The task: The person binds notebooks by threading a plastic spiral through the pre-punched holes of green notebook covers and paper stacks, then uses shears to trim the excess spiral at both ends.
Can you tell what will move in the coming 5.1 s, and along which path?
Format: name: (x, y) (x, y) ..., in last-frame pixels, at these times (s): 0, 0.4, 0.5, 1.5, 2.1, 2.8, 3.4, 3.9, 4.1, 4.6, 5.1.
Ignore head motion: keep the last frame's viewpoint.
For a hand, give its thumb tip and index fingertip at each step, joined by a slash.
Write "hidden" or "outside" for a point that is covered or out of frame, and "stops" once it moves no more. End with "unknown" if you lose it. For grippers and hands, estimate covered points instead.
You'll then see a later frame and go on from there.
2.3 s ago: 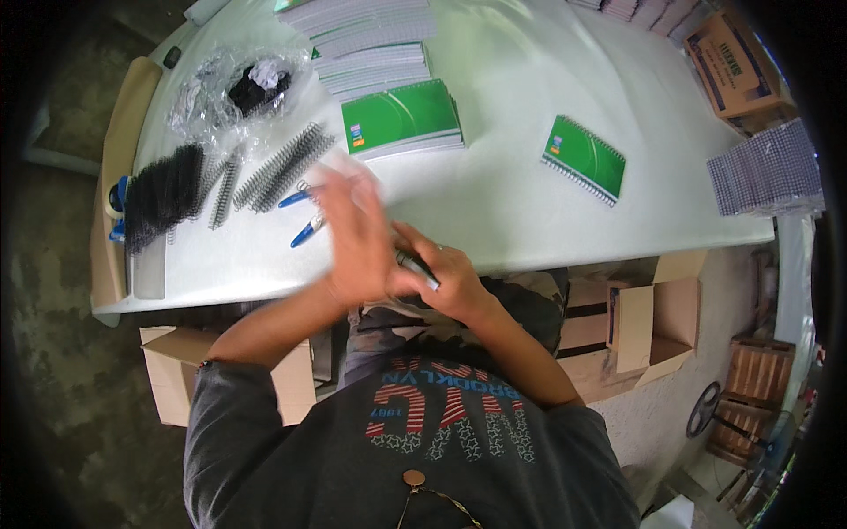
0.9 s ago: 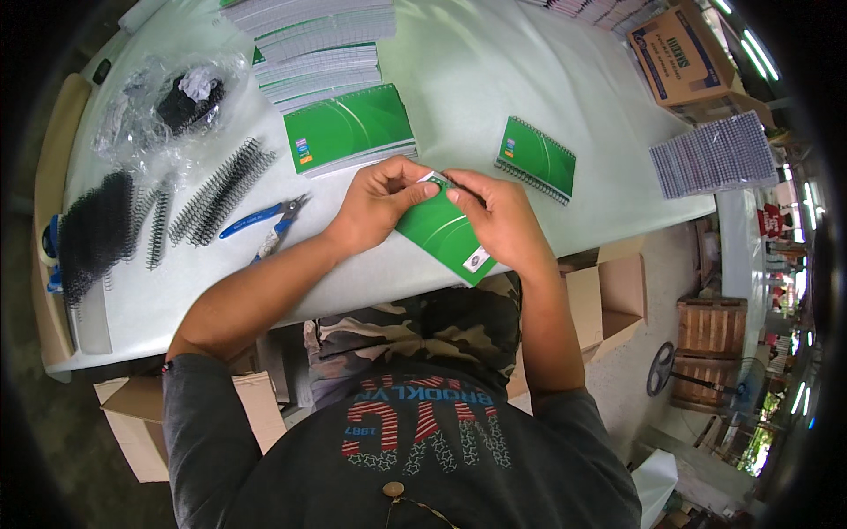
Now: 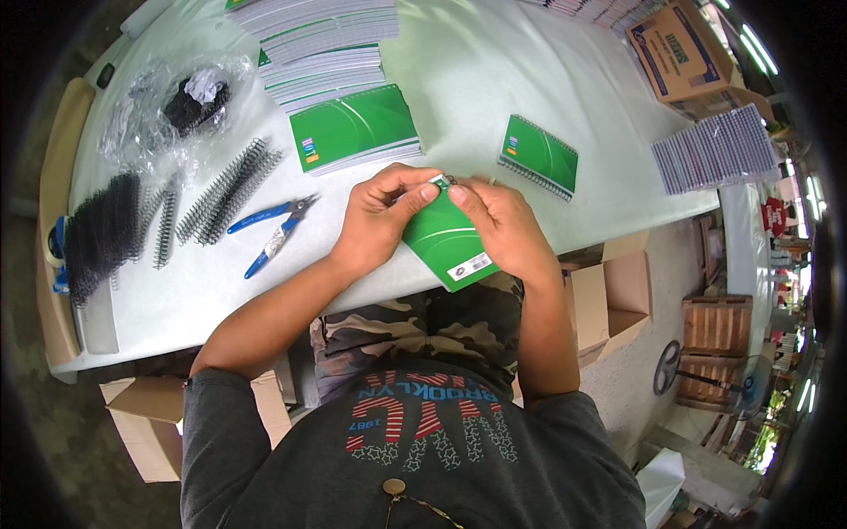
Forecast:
blue-handled cutters: (279, 229) (279, 229) (279, 229) (279, 229) (279, 229) (394, 304) (397, 304) (389, 302) (393, 312) (366, 264) (294, 236)
green notebook: (447, 235) (445, 231) (445, 234) (447, 260) (482, 238) (454, 278) (454, 286) (453, 291) (456, 293) (443, 282) (518, 207)
black spiral coil: (457, 184) (474, 195) (454, 186) (450, 230) (503, 248) (444, 275) (445, 292) (445, 294) (449, 297) (428, 282) (523, 204)
left hand: (431, 190)/(439, 176) (434, 194)/(443, 179) (433, 194)/(442, 180) (417, 235)/(424, 220) (456, 314)/(444, 308) (380, 292)/(427, 310) (371, 279)/(412, 313) (374, 288)/(390, 319) (370, 286)/(401, 321) (363, 281)/(350, 262) (475, 237)/(474, 204)
right hand: (442, 204)/(454, 194) (452, 193)/(455, 183) (451, 197)/(453, 188) (441, 242)/(453, 230) (534, 161)/(495, 143) (403, 189)/(414, 238) (379, 216)/(411, 239) (386, 214)/(407, 247) (390, 208)/(401, 246) (369, 198)/(394, 235) (573, 127)/(556, 161)

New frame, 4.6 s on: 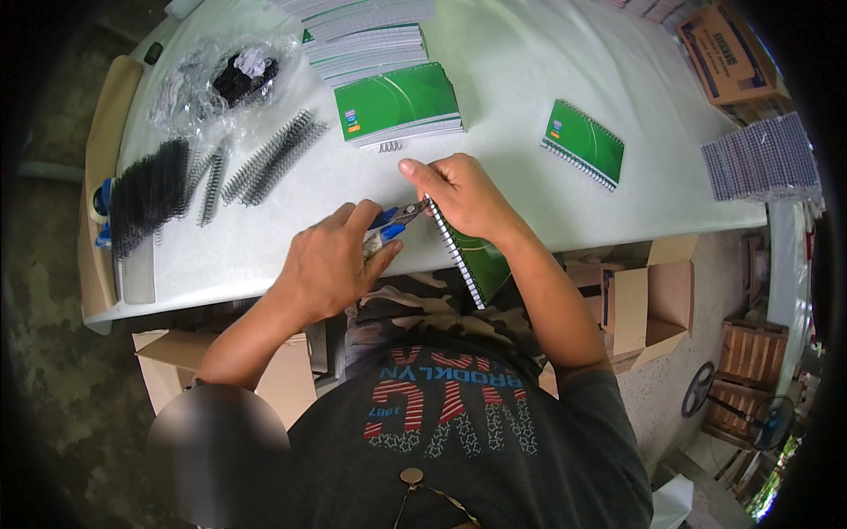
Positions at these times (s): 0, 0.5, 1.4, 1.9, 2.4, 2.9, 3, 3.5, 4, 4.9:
blue-handled cutters: (388, 226) (341, 176) stops
green notebook: (474, 258) (548, 185) (590, 141) stops
green notebook: (396, 99) (396, 99) (396, 99) (401, 107) (421, 205) (430, 191) (439, 188) (439, 186) (432, 197) (416, 245)
black spiral coil: (455, 254) (547, 178) (583, 162) stops
black spiral coil: hidden hidden hidden hidden hidden (248, 136) (261, 127) (365, 176) (358, 178) (328, 203)
left hand: (392, 249)/(383, 231) (506, 214)/(508, 181) (385, 180)/(386, 166) (390, 159)/(402, 125) (280, 144)/(267, 148) (261, 142)/(251, 142) (259, 143)/(258, 133) (363, 178)/(357, 180) (368, 197)/(368, 163) (417, 328)/(385, 239)
right hand: (403, 169)/(429, 207) (606, 105)/(592, 142) (509, 172)/(509, 152) (519, 158)/(504, 144) (450, 211)/(425, 161) (445, 202)/(432, 178) (456, 195)/(446, 170) (453, 196)/(444, 172) (449, 210)/(436, 185) (427, 251)/(407, 222)

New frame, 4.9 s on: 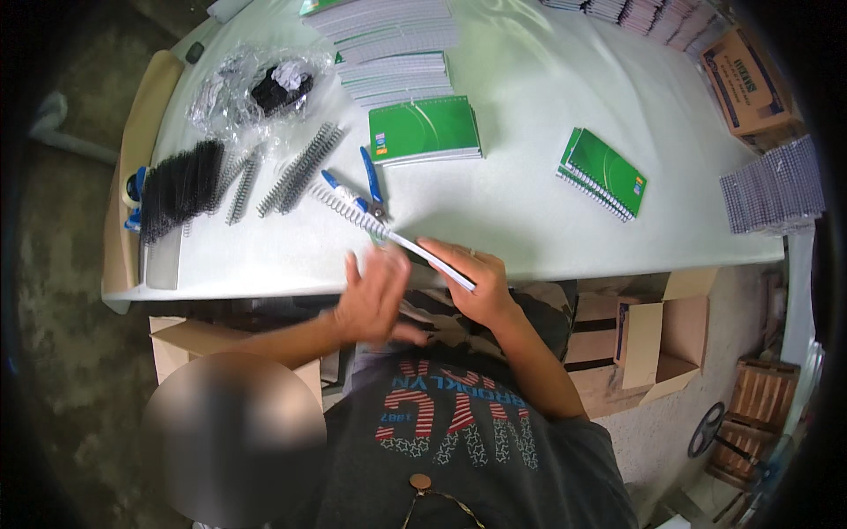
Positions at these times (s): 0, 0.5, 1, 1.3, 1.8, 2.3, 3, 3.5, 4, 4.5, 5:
blue-handled cutters: (363, 190) (363, 190) (363, 190) (363, 190) (363, 190) (363, 190) (363, 190) (363, 190) (383, 218) (432, 269) (424, 271)
green notebook: (430, 261) (416, 281) (441, 268) (435, 256) (470, 257) (462, 266) (451, 285) (511, 255) (505, 266) (496, 276) (496, 279)
black spiral coil: (352, 213) (373, 254) (367, 217) (393, 227) (469, 255) (475, 235) (477, 272) (517, 251) (495, 255) (486, 271) (483, 275)
left hand: (425, 341)/(402, 252) (378, 244)/(310, 186) (439, 320)/(403, 229) (442, 335)/(437, 256) (471, 274)/(466, 215) (441, 231)/(449, 215) (419, 268)/(414, 260) (464, 300)/(463, 289) (392, 230)/(367, 204) (422, 234)/(473, 275) (424, 233)/(450, 275)
right hand: (441, 268)/(423, 238) (424, 279)/(403, 252) (441, 273)/(439, 217) (429, 267)/(434, 207) (453, 274)/(511, 186) (464, 241)/(471, 232) (442, 280)/(455, 264) (554, 158)/(521, 196) (473, 159)/(475, 213) (445, 192)/(466, 226) (432, 210)/(462, 233)

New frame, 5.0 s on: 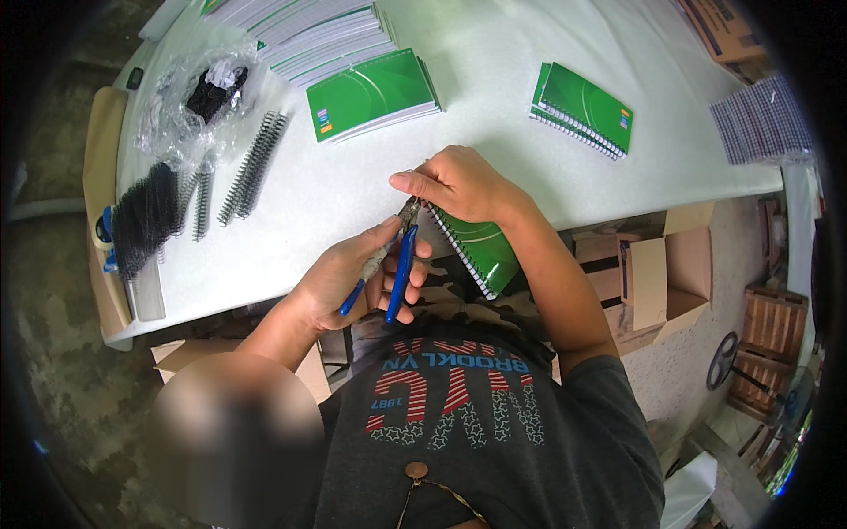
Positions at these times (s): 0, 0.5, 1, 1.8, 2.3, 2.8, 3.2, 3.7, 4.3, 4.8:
blue-handled cutters: (393, 254) (392, 252) (392, 226) (305, 186) stops
green notebook: (476, 247) (479, 247) (477, 247) (678, 177) (597, 95) (583, 99) stops
green notebook: (371, 94) (371, 94) (371, 94) (371, 94) (371, 94) (371, 94) (371, 94) (373, 89) (422, 200) (426, 183)
black spiral coil: (459, 247) (463, 247) (460, 248) (700, 148) (605, 67) (585, 74) stops
black spiral coil: hidden hidden hidden hidden hidden hidden hidden hidden (262, 141) (346, 178)
left hand: (387, 211)/(426, 250) (379, 209)/(421, 257) (405, 242)/(388, 245) (646, 183)/(649, 116) (555, 87)/(538, 79) (541, 96)/(543, 82) (421, 110)/(453, 105) (379, 129)/(371, 91) (269, 141)/(257, 144) (328, 174)/(333, 190)
right hand: (391, 184)/(433, 200) (398, 175)/(440, 198) (396, 180)/(435, 200) (680, 117)/(667, 129) (688, 166)/(659, 139) (644, 111)/(623, 113) (461, 163)/(495, 99) (486, 159)/(493, 128) (438, 212)/(415, 189) (443, 193)/(424, 168)

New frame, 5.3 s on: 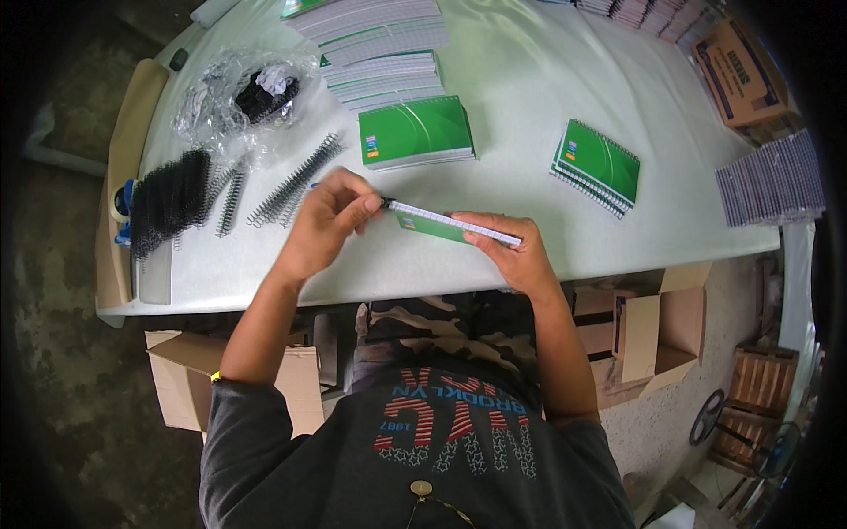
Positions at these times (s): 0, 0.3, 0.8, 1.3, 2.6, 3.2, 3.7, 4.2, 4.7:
green notebook: (450, 225) (451, 228) (450, 239) (441, 264) (436, 282) (435, 256) (462, 278) (454, 287) (496, 228)
black spiral coil: (381, 202) (371, 209) (390, 221) (340, 208) (361, 236) (408, 228) (462, 237) (474, 269) (511, 230)
left hand: (374, 192)/(369, 213) (384, 225)/(393, 202) (382, 236)/(388, 214) (417, 342)/(413, 270) (430, 341)/(408, 257) (449, 352)/(434, 278) (435, 241)/(445, 227) (430, 268)/(433, 253) (448, 279)/(446, 276)
right hand: (467, 238)/(456, 215) (464, 239)/(451, 218) (462, 247)/(448, 225) (449, 271)/(436, 243) (430, 279)/(421, 237) (427, 287)/(440, 223) (462, 253)/(470, 240) (458, 276)/(463, 262) (575, 170)/(556, 171)

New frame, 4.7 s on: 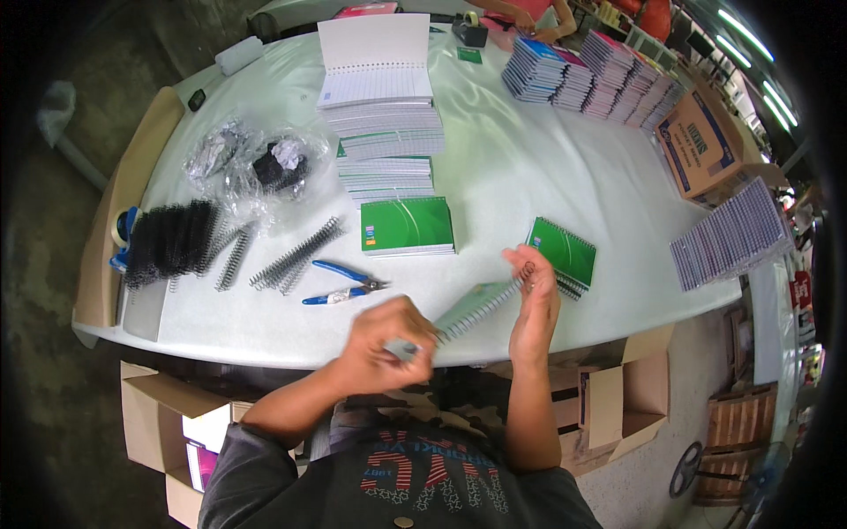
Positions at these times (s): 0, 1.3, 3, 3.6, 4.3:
blue-handled cutters: (347, 284) (437, 351) (358, 274) stops
green notebook: (470, 311) (491, 348) (534, 299) (559, 248) (557, 252)
green notebook: (406, 224) (406, 224) (406, 224) (406, 224) (422, 240)
black spiral coil: (482, 312) (478, 348) (532, 297) (558, 270) (550, 271)
left hand: (430, 350)/(430, 347) (434, 323)/(466, 354) (295, 151)/(283, 141) (532, 268)/(545, 250) (405, 268)/(433, 243)
right hand: (534, 264)/(519, 265) (442, 290)/(463, 310) (579, 232)/(562, 265) (596, 271)/(586, 274) (506, 269)/(469, 256)

